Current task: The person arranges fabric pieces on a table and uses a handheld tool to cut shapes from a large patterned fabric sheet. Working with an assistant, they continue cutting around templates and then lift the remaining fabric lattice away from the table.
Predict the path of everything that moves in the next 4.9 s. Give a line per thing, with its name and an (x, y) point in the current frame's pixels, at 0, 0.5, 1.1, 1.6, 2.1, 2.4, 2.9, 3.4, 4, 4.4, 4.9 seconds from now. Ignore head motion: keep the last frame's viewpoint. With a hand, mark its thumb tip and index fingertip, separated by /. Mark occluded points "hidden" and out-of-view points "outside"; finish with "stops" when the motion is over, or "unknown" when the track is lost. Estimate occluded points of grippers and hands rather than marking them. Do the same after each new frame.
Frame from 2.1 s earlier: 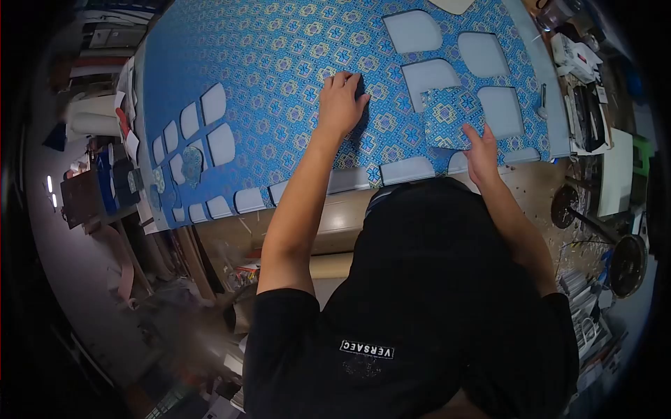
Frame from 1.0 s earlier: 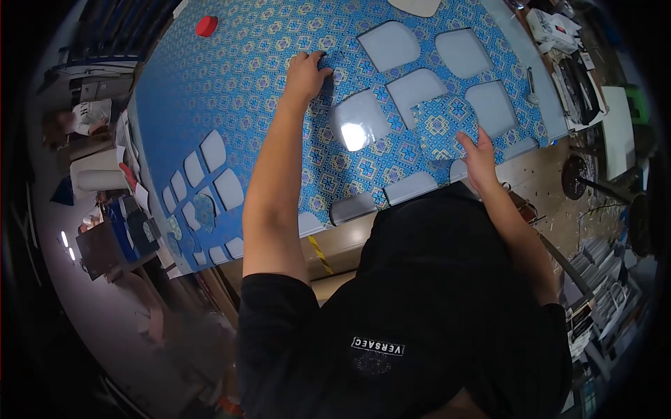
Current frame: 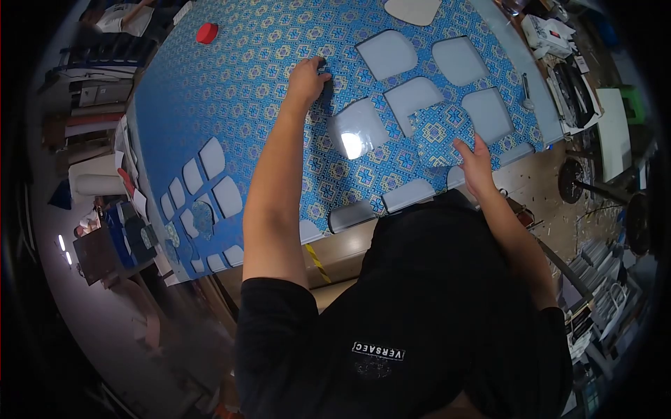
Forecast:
stack of blue patterned fabric pieces: (443, 134) (442, 134) (441, 135) (439, 135) (429, 146) (428, 132) (402, 164) (407, 165) (378, 171) (399, 148) (399, 148)
blue patterned fabric piece: (331, 82) (329, 79) (330, 76) (334, 73) (393, 72) hidden hidden hidden hidden hidden hidden
blue patterned fabric piece: hidden hidden hidden hidden hidden hidden hidden hidden hidden (281, 177) (295, 155)
left hand: (328, 74)/(321, 60) (326, 69)/(320, 56) (328, 69)/(323, 56) (326, 69)/(320, 58) (371, 81)/(360, 68) (438, 160)/(428, 153) (411, 178)/(395, 166) (408, 177)/(400, 167) (316, 207)/(315, 194) (280, 174)/(268, 159) (288, 156)/(279, 143)
right hand: (456, 140)/(455, 128) (457, 140)/(455, 129) (457, 141)/(455, 129) (460, 141)/(456, 130) (461, 133)/(448, 127) (451, 131)/(447, 120) (439, 161)/(429, 149) (428, 169)/(423, 157) (384, 181)/(392, 157) (472, 119)/(490, 107) (473, 126)/(484, 116)

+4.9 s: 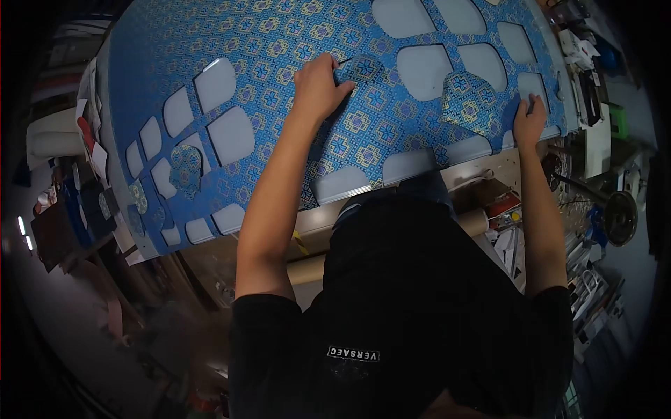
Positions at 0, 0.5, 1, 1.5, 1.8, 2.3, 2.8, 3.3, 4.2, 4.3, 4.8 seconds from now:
blue patterned fabric piece: (356, 83) (334, 50) (328, 32) (334, 26) (382, 36) hidden hidden hidden hidden hidden hidden
blue patterned fabric piece: hidden hidden hidden hidden hidden hidden (285, 113) (285, 113) (264, 58) stops
left hand: (347, 82)/(336, 65) (316, 40)/(318, 24) (316, 21)/(317, 13) (323, 20)/(311, 8) (372, 26)/(359, 15) (423, 95)/(402, 68) (247, 118)/(235, 103) (277, 108)/(271, 90) (262, 50)/(261, 35) (263, 47)/(263, 34) (264, 41)/(263, 30)

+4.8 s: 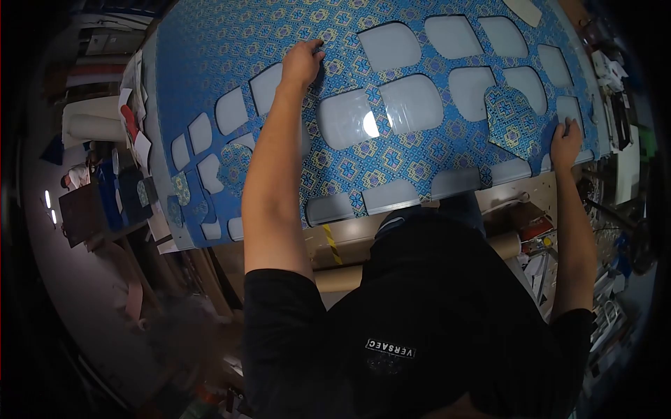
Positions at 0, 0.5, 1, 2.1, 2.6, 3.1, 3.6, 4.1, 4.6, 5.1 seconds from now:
stack of blue patterned fabric pieces: (513, 122) (513, 122) (513, 122) (510, 119) (443, 146) (335, 187) (296, 203) (303, 196) (304, 199) (282, 197)
blue patterned fabric piece: (322, 64) (340, 71) (478, 133) hidden hidden hidden hidden hidden hidden hidden
small pile of blue patterned fabric pieces: (234, 168) (234, 168) (234, 168) (234, 168) (234, 168) (235, 164) (227, 160) (248, 161) (281, 182) hidden
left hand: (322, 51)/(321, 40) (329, 70)/(324, 57) (499, 114)/(509, 110) (515, 118)/(498, 108) (442, 159)/(422, 139) (242, 178)/(226, 173) (205, 175)/(199, 172) (227, 171)/(216, 165) (261, 196)/(258, 183) (263, 220)/(259, 194)
right hand: (562, 124)/(569, 118) (563, 125)/(569, 120) (562, 126)/(569, 121) (534, 125)/(526, 119) (459, 149)/(447, 127) (337, 186)/(335, 170) (294, 202)/(298, 188) (300, 194)/(303, 184) (309, 172)/(306, 174) (275, 199)/(287, 178)

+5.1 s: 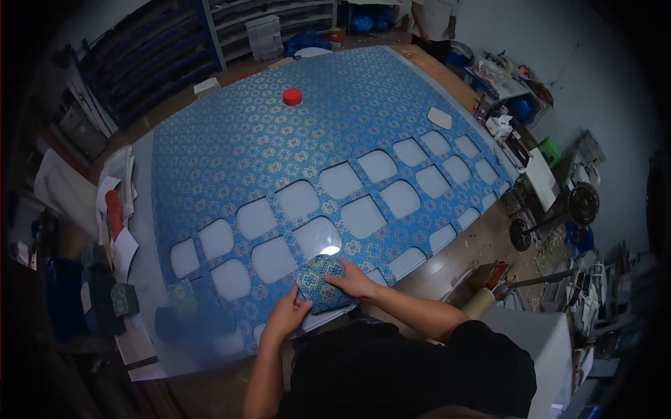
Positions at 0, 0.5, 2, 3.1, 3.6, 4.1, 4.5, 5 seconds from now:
stack of blue patterned fabric pieces: (323, 283) (281, 302) (282, 303) (285, 302) (294, 296) (298, 300) stops
blue and gold fabric piece: (181, 296) (181, 296) (199, 298) (199, 323) (210, 315) (217, 317) (220, 321) (219, 302)
left hand: (310, 305)/(297, 287) (188, 322)/(182, 313) (194, 295)/(187, 276) (199, 334)/(196, 329) (210, 312)/(187, 297) (207, 310)/(200, 294) (221, 329)/(211, 299) (213, 312)/(207, 296)
right hand: (325, 278)/(328, 264) (296, 290)/(300, 285) (297, 290)/(299, 287) (297, 289)/(301, 286) (301, 290)/(317, 280) (296, 294)/(307, 278) stops

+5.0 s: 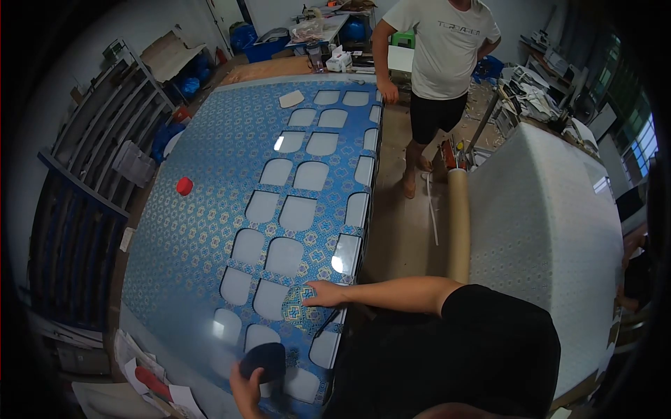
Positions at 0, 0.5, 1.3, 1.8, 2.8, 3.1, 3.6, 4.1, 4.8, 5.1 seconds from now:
left hand: (266, 372)/(252, 366) (286, 328)/(255, 317) (128, 360)/(61, 325) unknown
right hand: (303, 305)/(303, 291) (298, 288)/(303, 268) (625, 273)/(641, 253) unknown

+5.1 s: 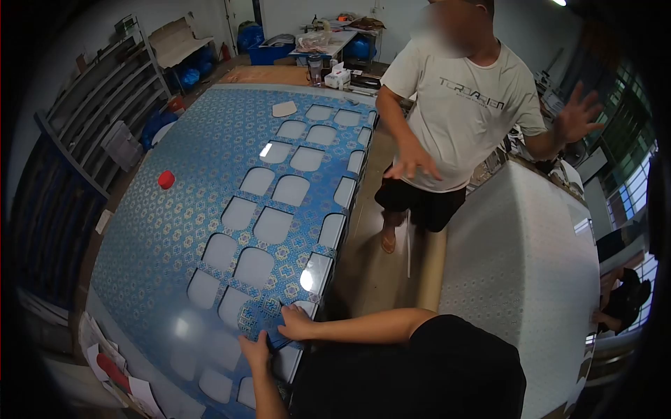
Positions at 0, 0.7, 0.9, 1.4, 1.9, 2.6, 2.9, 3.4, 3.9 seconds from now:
stack of blue patterned fabric pieces: (265, 323) (252, 336) (250, 339) (255, 343) (261, 349) (263, 343) (259, 336) (264, 330) (264, 343)
blue patterned fabric piece: hidden outside outside outside outside outside outside (223, 418) (230, 406)
left hand: (262, 332)/(246, 332) (259, 343)/(236, 340) (252, 345)/(234, 341) (262, 348)/(243, 346) (266, 351)/(247, 349) (245, 357)/(247, 351) (205, 399)/(193, 403) outside (208, 397)/(206, 393)
right hand: (279, 326)/(285, 309) (269, 333)/(255, 322) (268, 333)/(249, 324) (271, 337)/(250, 331) (271, 341)/(255, 339) (277, 341)/(259, 334) (272, 340)/(258, 329) (269, 328)/(265, 316) (271, 339)/(263, 332)

